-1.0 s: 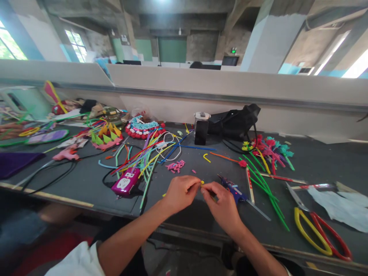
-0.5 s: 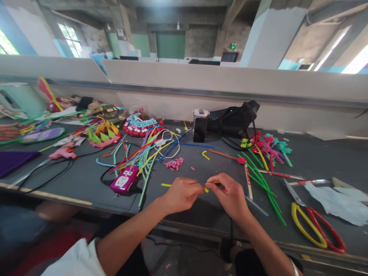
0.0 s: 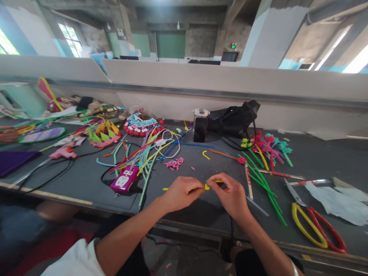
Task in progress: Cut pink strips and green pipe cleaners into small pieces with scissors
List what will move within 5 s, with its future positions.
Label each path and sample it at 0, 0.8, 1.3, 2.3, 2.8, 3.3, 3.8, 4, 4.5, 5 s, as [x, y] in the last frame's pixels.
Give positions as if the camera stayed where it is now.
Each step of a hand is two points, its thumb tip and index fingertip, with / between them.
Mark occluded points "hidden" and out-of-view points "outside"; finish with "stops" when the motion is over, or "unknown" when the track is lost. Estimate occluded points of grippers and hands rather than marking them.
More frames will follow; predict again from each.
yellow pipe cleaner: [206, 187] [204, 189] [205, 185] [200, 181] [206, 187] [202, 183] [207, 192] [206, 186] [204, 182] [204, 186]
left hand: [204, 190]/[206, 194] [202, 190]/[202, 197] [204, 187]/[204, 190] [195, 183]/[198, 185] [200, 190]/[204, 194] [196, 186]/[198, 189] [201, 194]/[202, 199] [200, 191]/[203, 194] [201, 185]/[204, 186] [199, 188]/[204, 188]
right hand: [208, 181]/[209, 185] [209, 187]/[209, 190] [207, 182]/[206, 187] [204, 189]/[200, 190] [206, 186]/[205, 189] [205, 189]/[204, 194] [205, 186]/[207, 190] [205, 185]/[207, 191] [204, 183]/[207, 193] [207, 184]/[207, 189]

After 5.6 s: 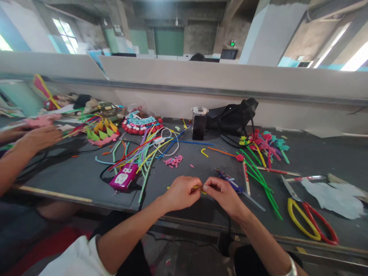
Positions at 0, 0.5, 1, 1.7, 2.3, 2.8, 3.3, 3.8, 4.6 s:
yellow pipe cleaner: [199, 189] [198, 190] [204, 191] [202, 180] [204, 180] [205, 194] [207, 191] [206, 190] [202, 184]
left hand: [197, 190]/[200, 193] [201, 190]/[196, 191] [202, 192]/[202, 196] [202, 183]/[203, 184] [202, 188]/[205, 186] [207, 187]/[202, 194] [205, 194]/[204, 189] [203, 192]/[202, 194] [203, 182]/[200, 187]

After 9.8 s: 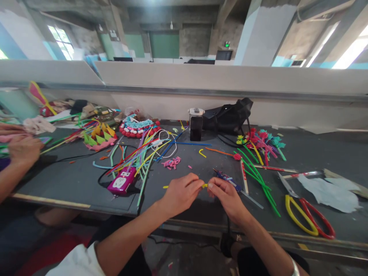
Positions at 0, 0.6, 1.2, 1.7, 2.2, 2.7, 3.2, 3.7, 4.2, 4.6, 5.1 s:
yellow pipe cleaner: [204, 186] [204, 189] [204, 190] [200, 197] [203, 188] [207, 188] [206, 190] [205, 194] [200, 192] [206, 193] [197, 196]
left hand: [199, 189]/[204, 185] [201, 193]/[204, 196] [204, 191]/[202, 195] [198, 197]/[195, 199] [201, 187]/[202, 189] [201, 191]/[207, 187] [201, 192]/[207, 190] [201, 197]/[203, 198] [203, 196]/[205, 190] [202, 197]/[205, 197] [208, 204]/[201, 204]
right hand: [208, 183]/[210, 193] [207, 187]/[210, 196] [208, 190]/[211, 197] [206, 198]/[206, 204] [210, 188]/[212, 196] [211, 187]/[214, 196] [210, 189]/[212, 196] [210, 194]/[211, 200] [211, 194]/[212, 200] [210, 193]/[211, 199] [212, 202]/[210, 206]

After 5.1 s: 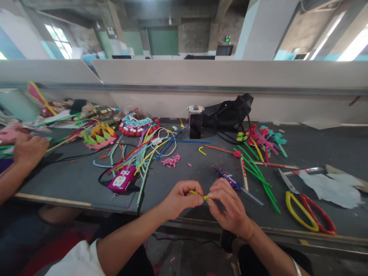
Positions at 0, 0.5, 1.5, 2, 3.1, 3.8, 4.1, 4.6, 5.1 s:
yellow pipe cleaner: [195, 193] [193, 192] [183, 168] [180, 167] [181, 163] [176, 160] stops
left hand: [207, 201]/[199, 202] [205, 199]/[202, 203] [201, 184]/[199, 181] [200, 185]/[200, 182] [195, 181]/[196, 180] [192, 181]/[192, 180] stops
right hand: [210, 200]/[208, 203] [210, 198]/[207, 200] [206, 189]/[203, 188] [203, 185]/[201, 189] [198, 181]/[199, 190] [194, 180]/[196, 189] stops

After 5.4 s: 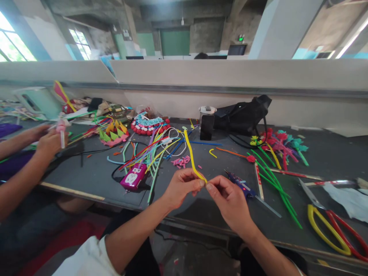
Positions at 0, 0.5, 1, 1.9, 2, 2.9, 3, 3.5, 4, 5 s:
yellow pipe cleaner: [192, 159] [192, 160] [192, 161] [193, 160] [187, 156] [194, 199] [194, 201] [196, 206] [196, 205] [191, 202]
left hand: [205, 183]/[204, 182] [203, 185]/[200, 184] [201, 187]/[198, 183] [196, 174]/[195, 175] [203, 181]/[205, 178] [209, 192]/[209, 195] [209, 193]/[209, 197] [212, 194]/[215, 197] [210, 195]/[213, 199] [202, 188]/[206, 194]
right hand: [207, 185]/[207, 192] [207, 188]/[207, 194] [203, 189]/[203, 197] [208, 184]/[208, 189] [208, 185]/[207, 189] [214, 189]/[211, 193] [214, 188]/[211, 193] [216, 187]/[214, 194] [215, 187]/[213, 194] [206, 181]/[205, 187]

